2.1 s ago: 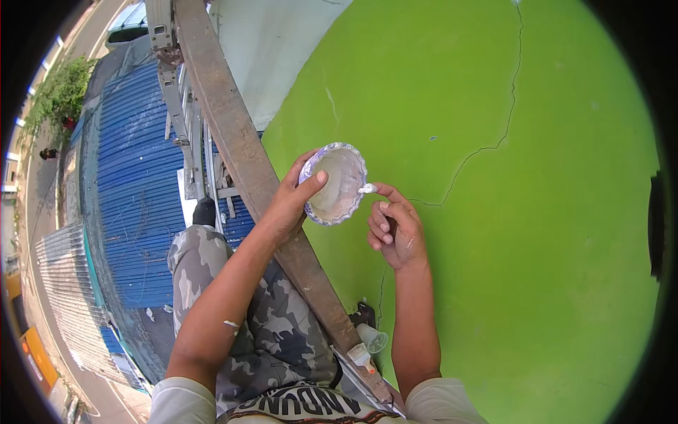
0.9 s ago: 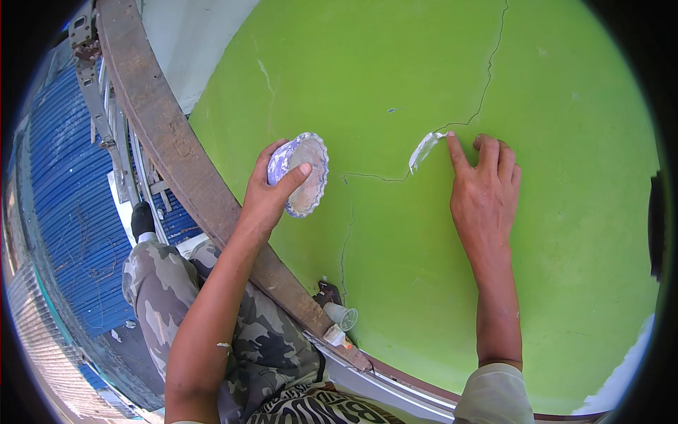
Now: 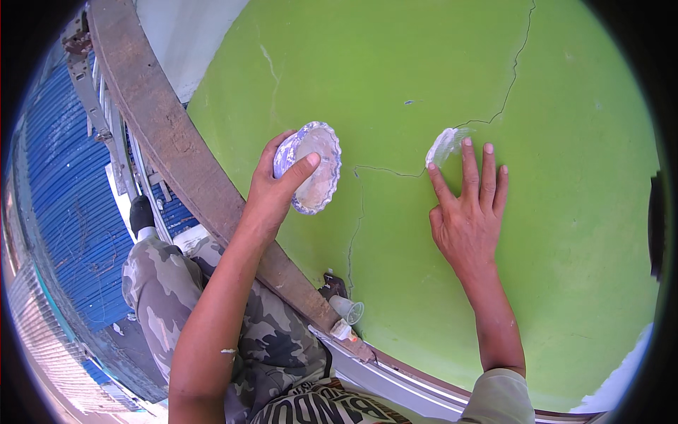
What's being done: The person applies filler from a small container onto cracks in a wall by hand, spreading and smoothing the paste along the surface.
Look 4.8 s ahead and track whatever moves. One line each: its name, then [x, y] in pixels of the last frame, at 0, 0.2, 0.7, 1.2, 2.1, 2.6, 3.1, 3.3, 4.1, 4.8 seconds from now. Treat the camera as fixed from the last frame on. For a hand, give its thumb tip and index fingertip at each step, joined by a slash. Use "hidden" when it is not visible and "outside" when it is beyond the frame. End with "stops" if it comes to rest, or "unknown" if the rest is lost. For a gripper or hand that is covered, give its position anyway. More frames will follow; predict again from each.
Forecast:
right hand: [456, 201]/[438, 162] [467, 184]/[457, 142] [456, 196]/[446, 162] [448, 191]/[436, 157] [435, 198]/[427, 169] [436, 197]/[428, 168] [412, 206]/[420, 177] [407, 211]/[413, 182] [426, 175]/[437, 146] [418, 201]/[430, 169]

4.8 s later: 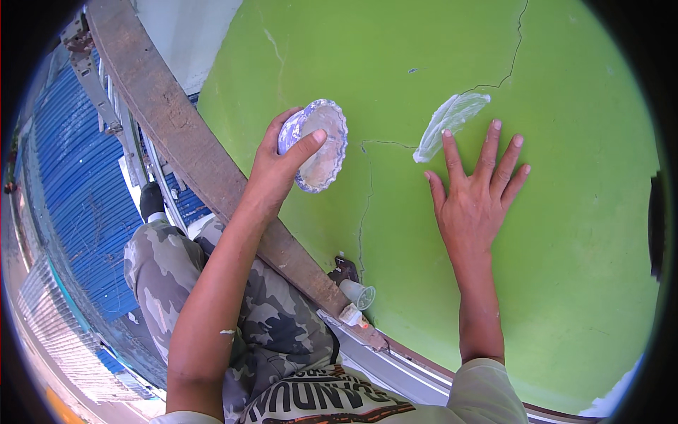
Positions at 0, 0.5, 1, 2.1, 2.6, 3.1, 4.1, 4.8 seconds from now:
right hand: [430, 179]/[441, 144] [464, 123]/[486, 90] [441, 133]/[461, 97] [397, 188]/[405, 153] [425, 185]/[437, 152] [422, 196]/[429, 165] [419, 167]/[430, 128] [410, 205]/[415, 170]

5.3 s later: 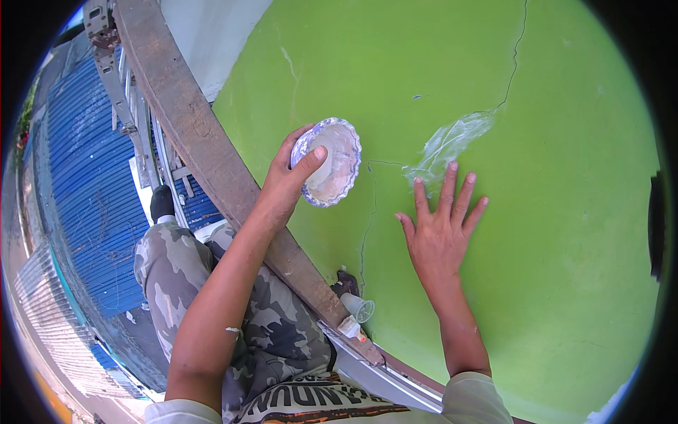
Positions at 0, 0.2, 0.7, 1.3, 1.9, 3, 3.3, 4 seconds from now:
small purple-and-white filler tub: [327, 162] [328, 164] [330, 165] [335, 162] [325, 105] [297, 116] [300, 123] [305, 129]
left hand: [320, 146]/[312, 132] [311, 143]/[314, 132] [324, 153]/[318, 130] [329, 146]/[321, 126] [305, 77]/[300, 74] [281, 92]/[277, 92] [288, 101]/[282, 98] [291, 111]/[288, 100]
right hand: [401, 216]/[414, 185] [366, 212]/[366, 183] [341, 210]/[327, 177] [366, 198]/[355, 174] [423, 131]/[398, 108] outside [559, 2]/outside outside

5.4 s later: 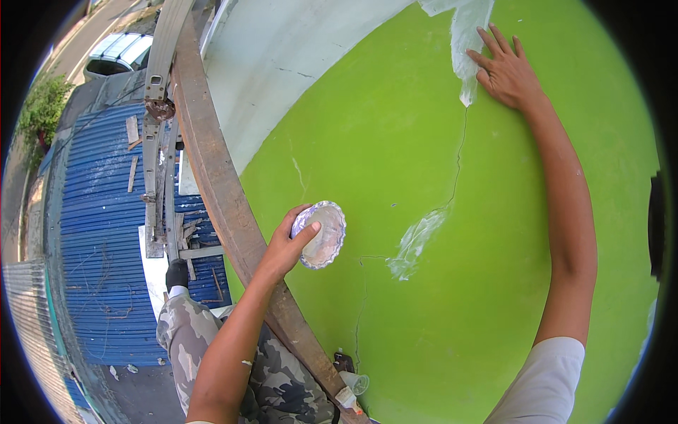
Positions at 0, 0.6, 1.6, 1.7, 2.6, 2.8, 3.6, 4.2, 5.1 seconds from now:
right hand: [483, 73]/[470, 57] [482, 90]/[473, 75] [454, 85]/[465, 63] [456, 80]/[470, 59] [454, 73]/[470, 51] [452, 81]/[466, 60] [461, 112]/[472, 79] [470, 133]/[473, 100] [467, 129]/[474, 104]

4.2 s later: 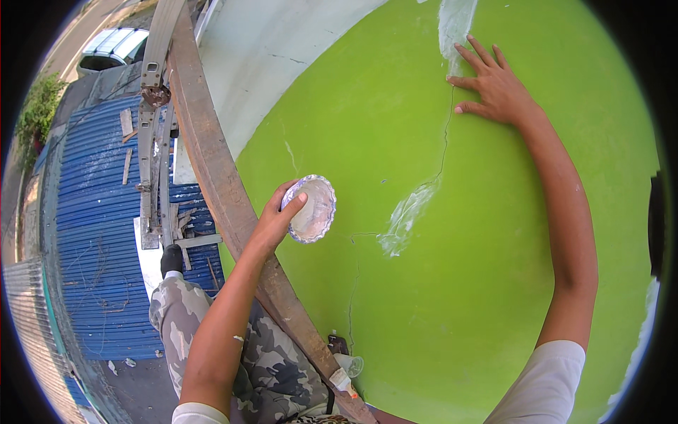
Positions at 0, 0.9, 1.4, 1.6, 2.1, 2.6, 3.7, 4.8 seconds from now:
left hand: [304, 194]/[298, 184] [305, 194]/[299, 184] [303, 192]/[299, 185] [303, 191]/[298, 185] [294, 186]/[296, 184] [281, 181]/[297, 184] [277, 178]/[300, 184] [284, 180]/[302, 185]
right hand: [457, 109]/[460, 79] [454, 105]/[461, 82] [454, 101]/[459, 77] [456, 115]/[454, 88] [460, 120]/[461, 86] [450, 139]/[451, 109] [320, 230]/[297, 208] [323, 235]/[301, 232]

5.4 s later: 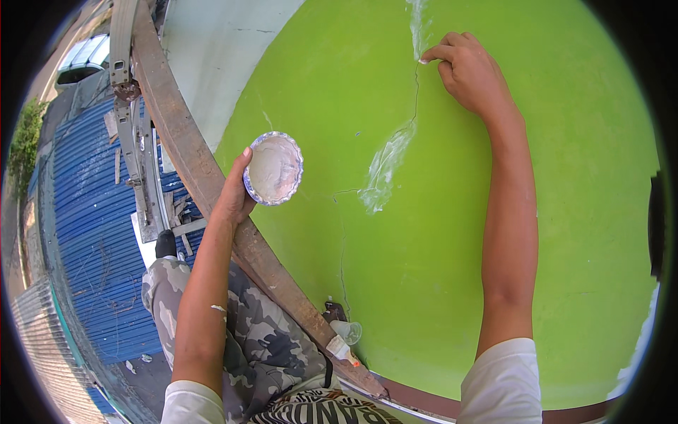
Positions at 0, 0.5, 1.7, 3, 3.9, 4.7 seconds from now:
right hand: [446, 62]/[430, 57] [441, 79]/[432, 75] [448, 79]/[428, 74] [448, 51]/[433, 51] [449, 27]/[433, 23] [444, 9]/[427, 7]

